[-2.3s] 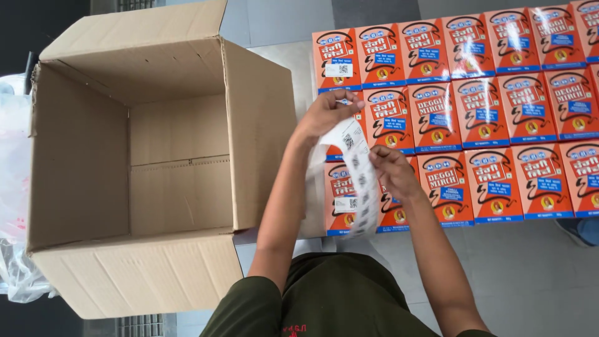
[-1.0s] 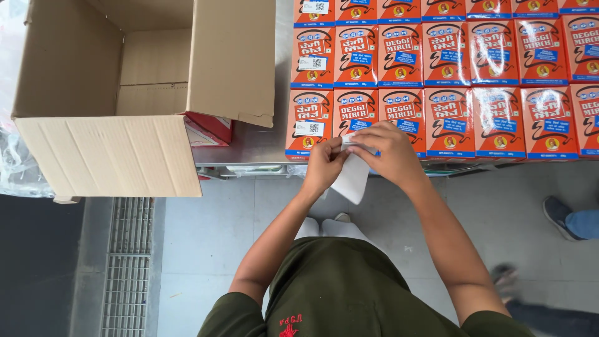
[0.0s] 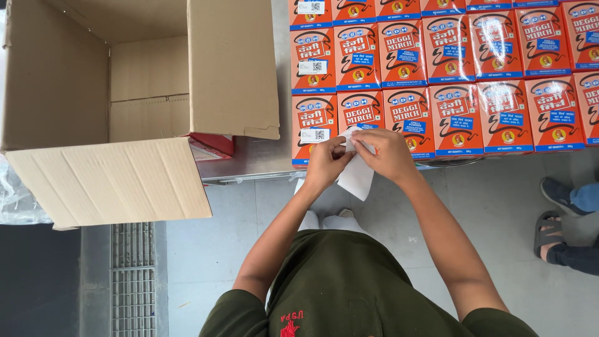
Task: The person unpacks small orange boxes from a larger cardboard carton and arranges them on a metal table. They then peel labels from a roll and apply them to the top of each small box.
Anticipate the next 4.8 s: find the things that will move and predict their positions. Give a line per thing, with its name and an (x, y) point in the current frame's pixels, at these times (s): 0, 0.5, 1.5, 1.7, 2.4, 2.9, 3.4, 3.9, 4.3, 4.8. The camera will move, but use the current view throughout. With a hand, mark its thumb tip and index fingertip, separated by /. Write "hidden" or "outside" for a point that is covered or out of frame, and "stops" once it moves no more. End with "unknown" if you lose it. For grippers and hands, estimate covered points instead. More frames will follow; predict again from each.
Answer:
white label backing strip: (356, 176) (356, 173) (321, 194) (326, 194) (319, 189) (320, 186) (322, 183) (323, 178) (329, 175) (332, 176)
white QR code label: (351, 134) (366, 123) (361, 141) (357, 145) (360, 140) (361, 130) (360, 125) (351, 124) stops
left hand: (352, 153)/(348, 144) (347, 154)/(339, 135) (348, 144)/(352, 147) (350, 141)/(353, 146) (347, 140)/(347, 142) (345, 139)/(341, 135) (343, 135)/(340, 132) (336, 130)/(334, 130) stops
right hand: (354, 143)/(353, 137) (380, 120)/(375, 121) (371, 136)/(374, 132) (360, 150)/(360, 145) (378, 138)/(373, 140) (374, 133)/(374, 130) (374, 126)/(375, 124) (364, 126)/(366, 124) stops

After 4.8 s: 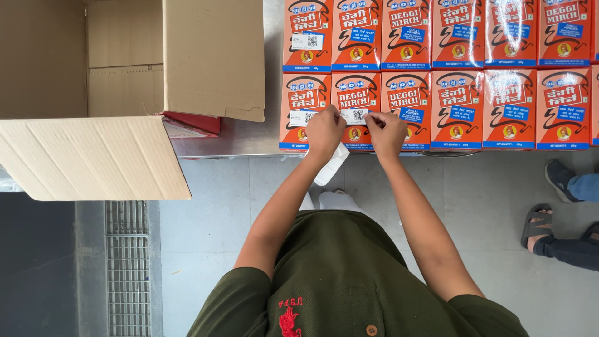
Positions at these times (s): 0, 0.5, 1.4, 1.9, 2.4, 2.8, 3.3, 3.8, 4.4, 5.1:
white label backing strip: (332, 165) (334, 164) (331, 169) (336, 165) (349, 163) (352, 167) (344, 171) (340, 185) (342, 188) (346, 190)
white QR code label: hidden hidden hidden hidden hidden (346, 137) (355, 140) stops
left hand: (340, 118)/(336, 120) (340, 118)/(335, 118) (338, 120)/(326, 104) (331, 132)/(319, 116) (341, 153)/(341, 144) (340, 152)/(340, 137) (344, 159)/(338, 141) (342, 165)/(338, 149) (343, 166)/(341, 145) (348, 162)/(341, 140)
right hand: (366, 116)/(370, 114) (365, 116)/(370, 116) (385, 110)/(406, 113) (353, 146)/(343, 150) (355, 153)/(355, 140) (357, 154)/(374, 134) (347, 162)/(349, 151) (348, 170)/(345, 160) (348, 170)/(348, 161) (354, 157)/(355, 152)

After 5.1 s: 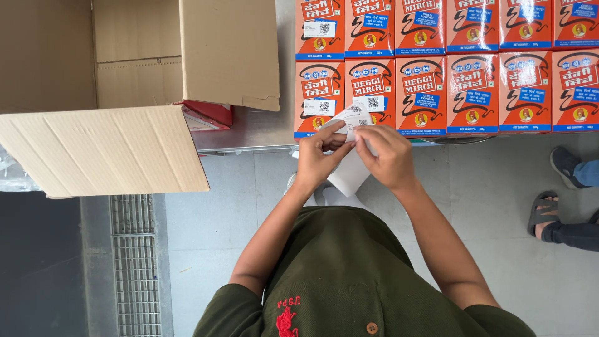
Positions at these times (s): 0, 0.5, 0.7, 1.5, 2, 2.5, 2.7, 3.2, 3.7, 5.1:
white label backing strip: (350, 170) (354, 158) (354, 156) (337, 177) (334, 184) (337, 157) (334, 143) (323, 112) (328, 106) (329, 106)
white QR code label: (358, 125) (375, 120) (387, 116) (383, 116) (359, 133) (375, 123) (368, 113) (365, 86) (372, 68) (369, 43)
left hand: (351, 144)/(344, 123) (351, 144)/(345, 122) (349, 143)/(341, 121) (348, 144)/(353, 154) (353, 130)/(356, 135) (365, 121)/(364, 122) (364, 108)/(364, 108) (354, 80)/(352, 84) (355, 68)/(351, 70) (354, 47)/(349, 47)
right hand: (357, 136)/(359, 131) (392, 116)/(388, 115) (409, 112)/(404, 112) (393, 118)/(398, 114) (365, 143)/(366, 138) (401, 118)/(387, 118) (394, 110)/(379, 115) (382, 94)/(374, 98) (387, 78)/(386, 76) (379, 46)/(383, 48)

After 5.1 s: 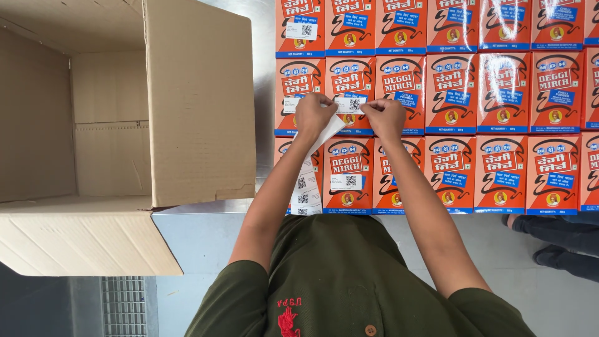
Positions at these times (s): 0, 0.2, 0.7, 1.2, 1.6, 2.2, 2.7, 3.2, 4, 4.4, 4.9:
white label backing strip: (310, 164) (310, 164) (310, 163) (309, 164) (309, 163) (314, 160) (317, 184) (312, 210) (336, 206) (331, 178) (330, 166)
left hand: (335, 106)/(331, 104) (335, 106)/(330, 104) (336, 105)/(330, 103) (335, 105)/(326, 104) (334, 106)/(324, 105) (323, 119)/(317, 111) (324, 150)/(323, 139) (325, 178)/(326, 166) (348, 176)/(348, 168) (346, 145)/(345, 137) (343, 137)/(341, 130)
right hand: (361, 106)/(365, 106) (361, 106)/(366, 107) (360, 104)/(364, 104) (359, 105)/(364, 106) (347, 103)/(369, 106) (367, 106)/(362, 128) (355, 164)/(345, 160) (341, 185)/(348, 176) (354, 177)/(355, 169) (352, 144)/(351, 139) (347, 131)/(345, 128)

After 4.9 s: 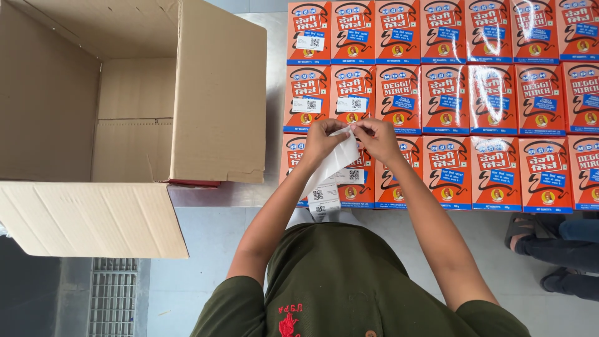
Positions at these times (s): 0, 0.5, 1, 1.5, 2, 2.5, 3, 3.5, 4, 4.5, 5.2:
white label backing strip: (335, 162) (335, 160) (334, 161) (333, 158) (323, 155) (325, 160) (325, 160) (327, 155) (322, 153) (320, 137) (321, 131)
white QR code label: hidden (349, 128) (349, 129) (354, 126) (375, 120) (355, 121) (347, 128) (354, 127) (354, 106) (354, 72) (355, 51)
left hand: (348, 134)/(347, 128) (347, 133)/(345, 127) (347, 135)/(344, 128) (338, 134)/(336, 127) (326, 131)/(322, 120) (339, 130)/(347, 132) (344, 130)/(345, 131) (344, 128)/(344, 129) (340, 114)/(336, 112) (340, 81)/(336, 78) (342, 55)/(335, 56)
right hand: (352, 128)/(350, 126) (354, 125)/(350, 124) (351, 128)/(349, 126) (364, 118)/(361, 121) (388, 110)/(385, 112) (361, 121)/(364, 119) (351, 140)/(351, 133) (374, 124)/(365, 130) (371, 108)/(369, 110) (367, 72)/(368, 72) (365, 54)/(367, 54)

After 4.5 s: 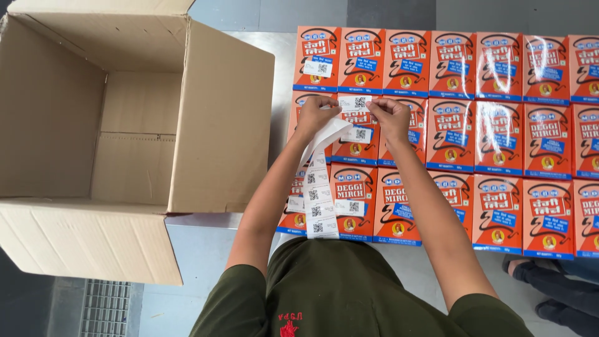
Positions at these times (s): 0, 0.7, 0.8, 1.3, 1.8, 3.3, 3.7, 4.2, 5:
white label backing strip: (318, 164) (319, 155) (314, 154) (313, 153) (314, 154) (338, 153) (349, 189) (333, 229) (326, 290)
white QR code label: (355, 104) (357, 80) (357, 78) (356, 77) (356, 77) (349, 81) (349, 81) (349, 81) hidden
left hand: (340, 110)/(337, 107) (344, 82)/(337, 82) (344, 81)/(338, 80) (344, 80)/(338, 77) (346, 79)/(334, 72) (339, 108)/(340, 103) (348, 150)/(335, 131) (339, 201)/(333, 173) (334, 262)/(336, 246)
right hand: (368, 103)/(368, 103) (367, 83)/(368, 83) (367, 80)/(369, 81) (367, 79)/(368, 79) (367, 79)/(369, 78) (375, 116)/(358, 132) (367, 154)/(364, 151) (359, 194)/(355, 191) (342, 268)/(344, 259)

